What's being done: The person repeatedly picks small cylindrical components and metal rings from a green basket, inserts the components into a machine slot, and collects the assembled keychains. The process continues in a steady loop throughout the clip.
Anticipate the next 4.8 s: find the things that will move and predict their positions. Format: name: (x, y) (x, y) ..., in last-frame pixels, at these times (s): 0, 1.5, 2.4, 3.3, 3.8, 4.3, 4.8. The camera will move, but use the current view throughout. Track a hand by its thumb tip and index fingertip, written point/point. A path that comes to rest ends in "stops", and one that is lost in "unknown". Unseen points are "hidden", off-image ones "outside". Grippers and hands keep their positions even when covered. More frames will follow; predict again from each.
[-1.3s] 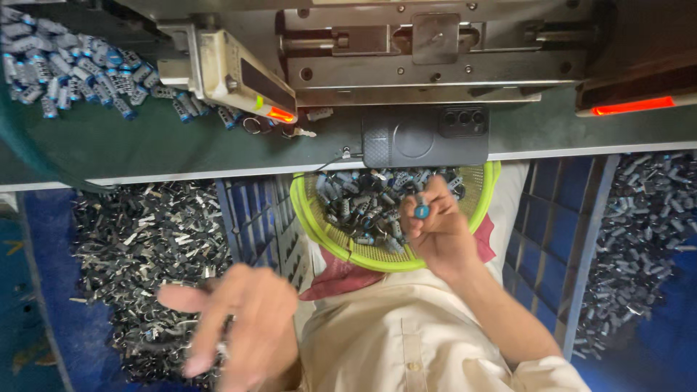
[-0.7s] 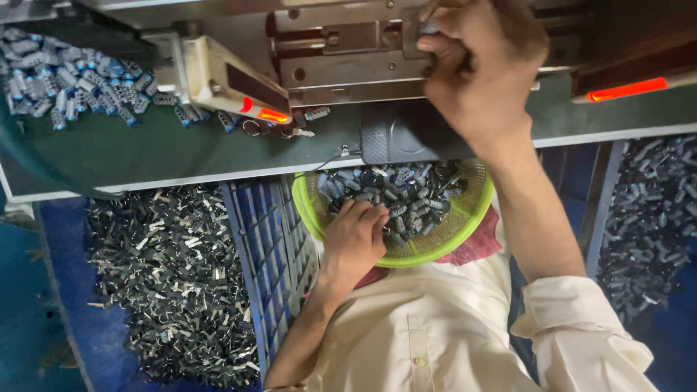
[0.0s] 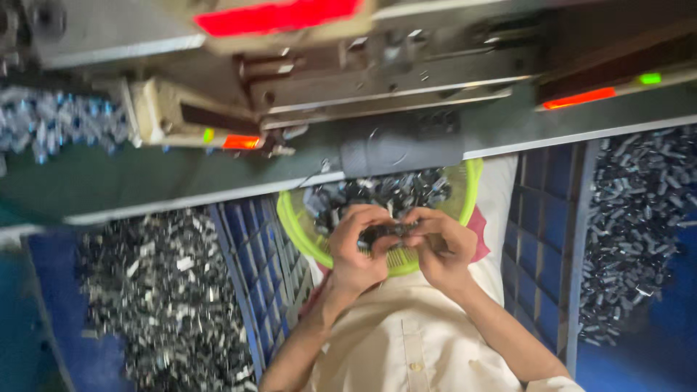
grey lock cylinder with blue end: (396, 230) (392, 46) (397, 46) hidden hidden hidden hidden
grey lock cylinder with blue end: hidden hidden (395, 224) (437, 181) (391, 241) (487, 186) hidden
left hand: (392, 233)/(389, 215) (362, 238)/(355, 236) (381, 235)/(375, 221) (368, 252)/(363, 241) (380, 241)/(390, 231) (366, 241)/(365, 225) (350, 237)/(343, 207)
right hand: (410, 233)/(414, 230) (429, 67)/(413, 60) (398, 220)/(411, 211) (440, 191)/(445, 168) (394, 242)/(405, 229) (505, 182)/(492, 180) (609, 138)/(619, 154)

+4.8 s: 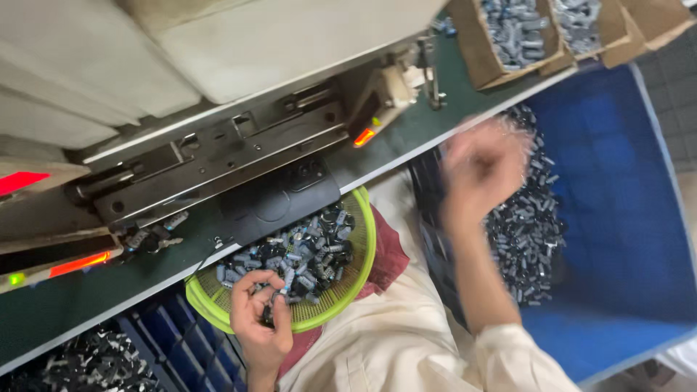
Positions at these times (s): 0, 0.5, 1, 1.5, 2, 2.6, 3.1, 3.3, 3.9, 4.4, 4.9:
grey lock cylinder with blue end: (285, 286) (318, 285) (333, 278) (319, 173) (285, 150) (242, 123) hidden hidden hidden hidden hidden
grey lock cylinder with blue end: hidden hidden hidden hidden hidden (330, 271) (333, 263) (325, 238) (276, 184) (225, 127) (225, 127)
black-headed keys on ring: (268, 311) (289, 304) (289, 307) hidden hidden hidden hidden hidden hidden hidden hidden
left hand: (282, 296)/(265, 269) (298, 292)/(281, 278) (309, 293)/(302, 288) (273, 313)/(278, 301) (324, 270)/(315, 266) (320, 283)/(315, 271) (285, 353)/(277, 342) outside (330, 267)/(332, 259) (342, 250)/(337, 234) (333, 276)/(328, 275)
right hand: (443, 143)/(454, 153) (314, 280)/(314, 271) (328, 285)/(341, 264) (292, 188)/(297, 173) (242, 118)/(223, 121) (339, 268)/(341, 256) (337, 256)/(337, 251) (329, 246)/(341, 226) (257, 129)/(227, 120) (354, 240)/(341, 230) (357, 246)/(376, 231)

